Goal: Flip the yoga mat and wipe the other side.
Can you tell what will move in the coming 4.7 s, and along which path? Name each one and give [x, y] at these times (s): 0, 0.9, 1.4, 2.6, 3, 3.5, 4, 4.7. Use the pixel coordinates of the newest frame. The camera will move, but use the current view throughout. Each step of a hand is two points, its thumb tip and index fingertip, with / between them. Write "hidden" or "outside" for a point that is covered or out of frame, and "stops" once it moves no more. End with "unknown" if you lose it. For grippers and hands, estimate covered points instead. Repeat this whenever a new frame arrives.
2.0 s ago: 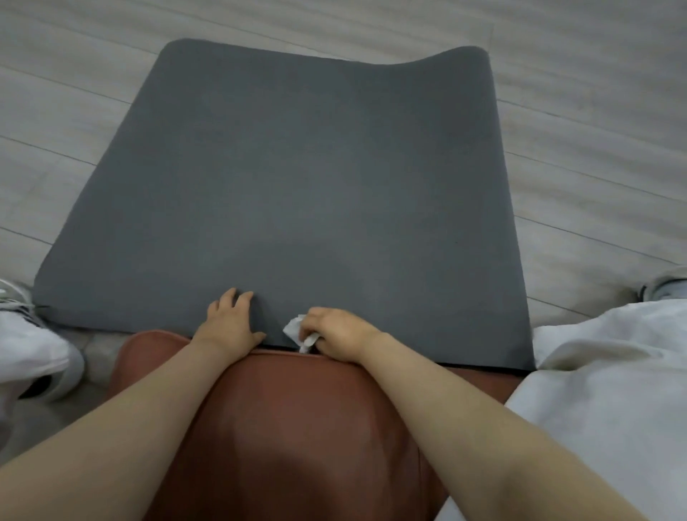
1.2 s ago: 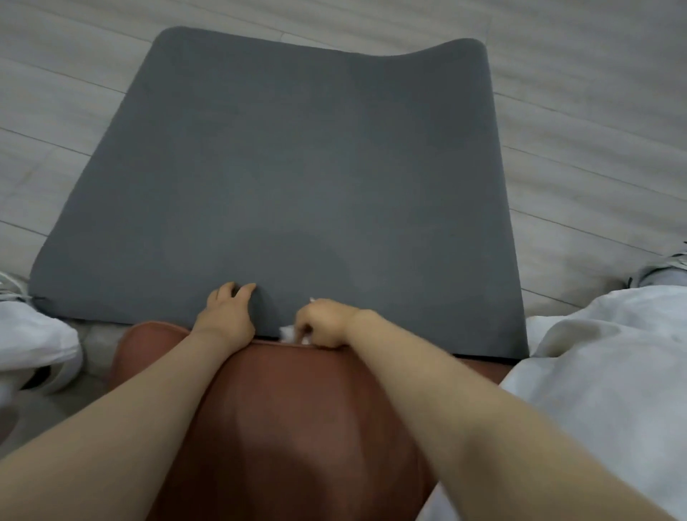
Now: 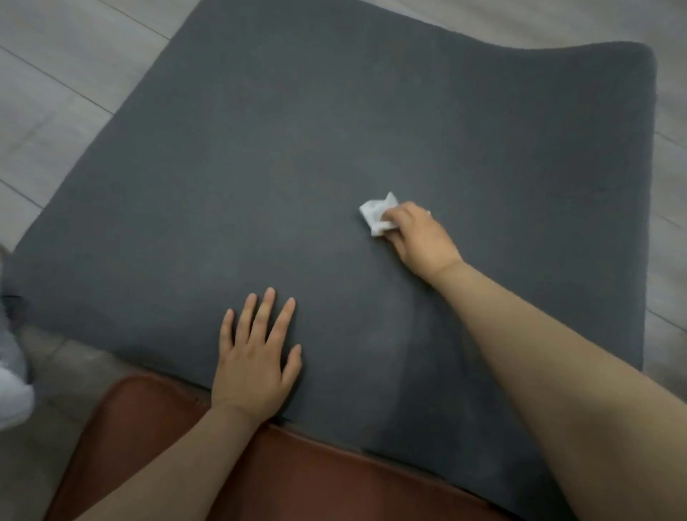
crumpled white wet wipe: [378, 214] [397, 255] [505, 185] [502, 227] [498, 495] [523, 276] [608, 199] [614, 222]
left hand: [293, 347]/[286, 305] [286, 345]/[283, 304] [286, 345]/[283, 304] [287, 347]/[280, 304] [300, 336]/[283, 301] [439, 354]/[443, 314] [436, 350]/[440, 312] [436, 347]/[440, 310]
right hand: [389, 228]/[387, 223] [417, 270]/[406, 262] [506, 202]/[500, 197] [519, 245]/[507, 235] [534, 506]/[522, 501] [539, 295]/[529, 285] [620, 215]/[610, 205] [624, 242]/[611, 237]

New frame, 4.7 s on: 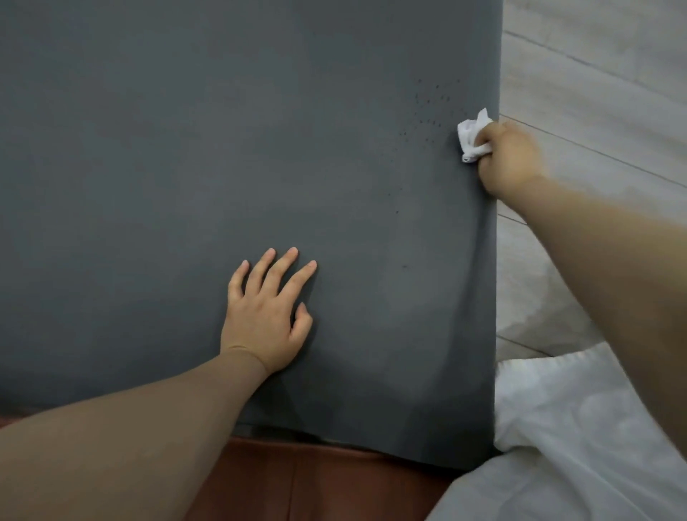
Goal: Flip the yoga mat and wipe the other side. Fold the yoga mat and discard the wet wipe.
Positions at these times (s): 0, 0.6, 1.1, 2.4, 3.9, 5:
gray yoga mat: [215, 161] [215, 161] [215, 161] [215, 161] [187, 190] [270, 222]
crumpled white wet wipe: [473, 136] [450, 211] [481, 290] outside outside hidden
left hand: [299, 304]/[305, 266] [298, 304]/[306, 266] [305, 308]/[308, 266] outside outside unknown
right hand: [485, 156]/[475, 154] [474, 216]/[457, 213] [492, 300]/[483, 299] [22, 348]/outside outside unknown

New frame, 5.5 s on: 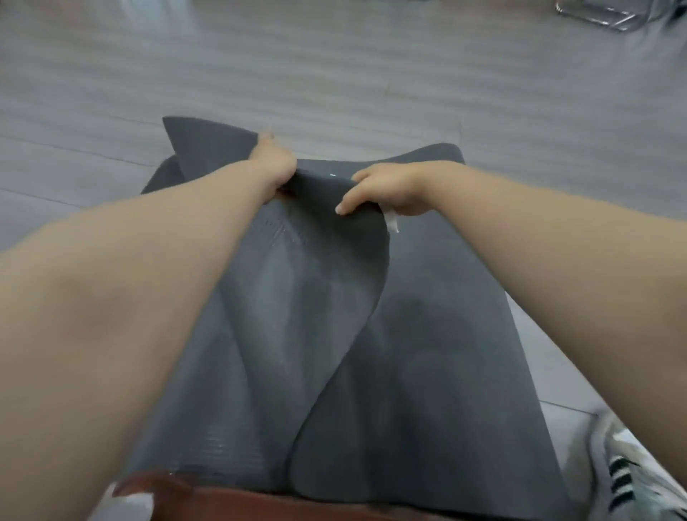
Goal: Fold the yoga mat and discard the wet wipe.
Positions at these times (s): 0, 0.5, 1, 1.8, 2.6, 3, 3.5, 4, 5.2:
gray yoga mat: [343, 322] [313, 302] [365, 231] outside outside outside outside outside outside
crumpled white wet wipe: [391, 219] [395, 201] [622, 198] outside outside outside outside outside outside
left hand: [285, 162]/[286, 151] [291, 181]/[300, 150] [472, 129]/[480, 92] outside outside outside outside outside outside
right hand: [342, 217]/[349, 210] [348, 204]/[344, 203] [540, 186]/[516, 186] outside outside outside outside outside outside

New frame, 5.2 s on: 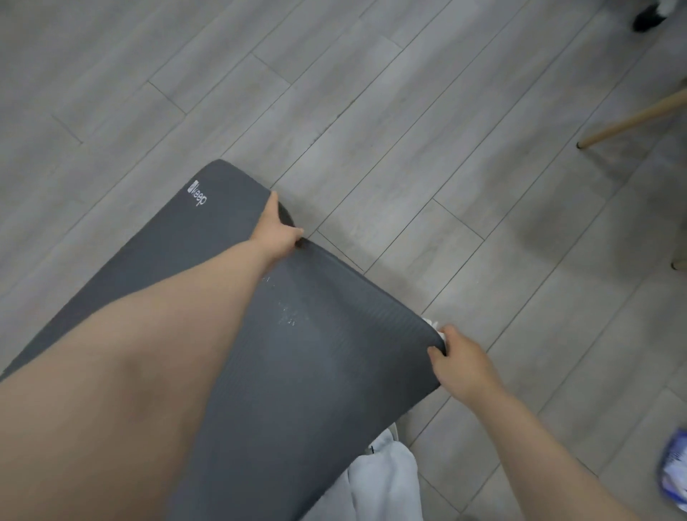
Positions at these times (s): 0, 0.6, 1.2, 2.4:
gray yoga mat: [236, 354] [213, 353] [213, 353] hidden
crumpled white wet wipe: [435, 328] [449, 339] outside hidden
left hand: [298, 231]/[275, 190] [336, 295]/[329, 260] outside unknown
right hand: [432, 346]/[435, 344] [459, 347]/[460, 338] outside unknown

